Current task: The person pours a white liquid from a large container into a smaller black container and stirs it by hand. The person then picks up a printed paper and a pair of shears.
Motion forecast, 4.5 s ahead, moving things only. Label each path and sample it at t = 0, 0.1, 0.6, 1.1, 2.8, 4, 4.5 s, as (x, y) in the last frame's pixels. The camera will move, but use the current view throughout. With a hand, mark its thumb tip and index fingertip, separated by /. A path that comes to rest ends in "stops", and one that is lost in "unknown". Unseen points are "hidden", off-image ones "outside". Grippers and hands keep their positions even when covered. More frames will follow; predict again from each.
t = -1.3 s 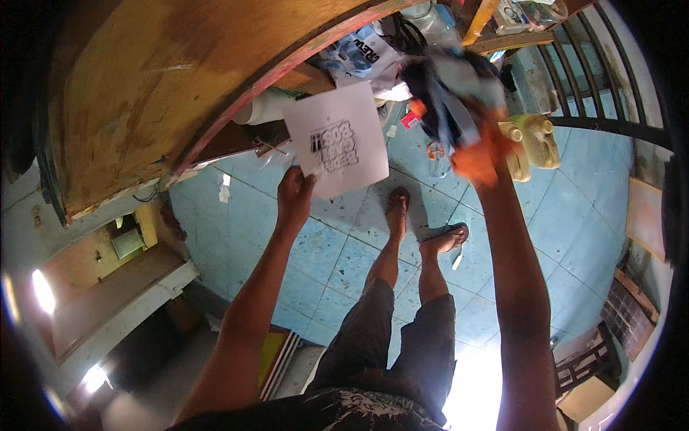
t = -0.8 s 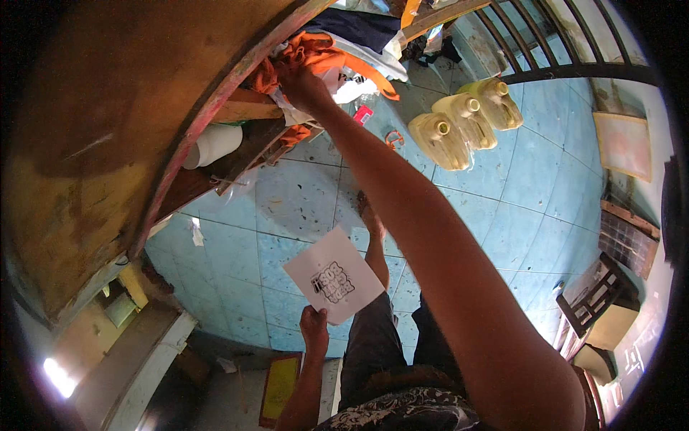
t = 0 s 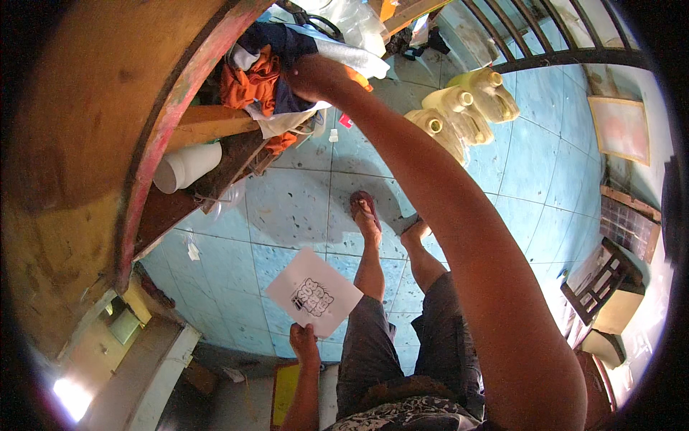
printed paper sheet: (313, 294) (312, 294) (308, 305) (294, 320) (563, 367) (521, 422) (517, 419)
large black-handled shears: (310, 22) (310, 22) (319, 16) outside outside outside outside
left hand: (310, 324)/(306, 326) (308, 326)/(304, 327) (307, 336)/(303, 339) (294, 348)/(292, 351) (569, 369)/(573, 362) (529, 417)/(529, 415) (524, 416)/(523, 414)
right hand: (286, 73)/(302, 74) (304, 39)/(318, 42) (318, 37)/(335, 35) (304, 21)/(311, 23) outside outside outside

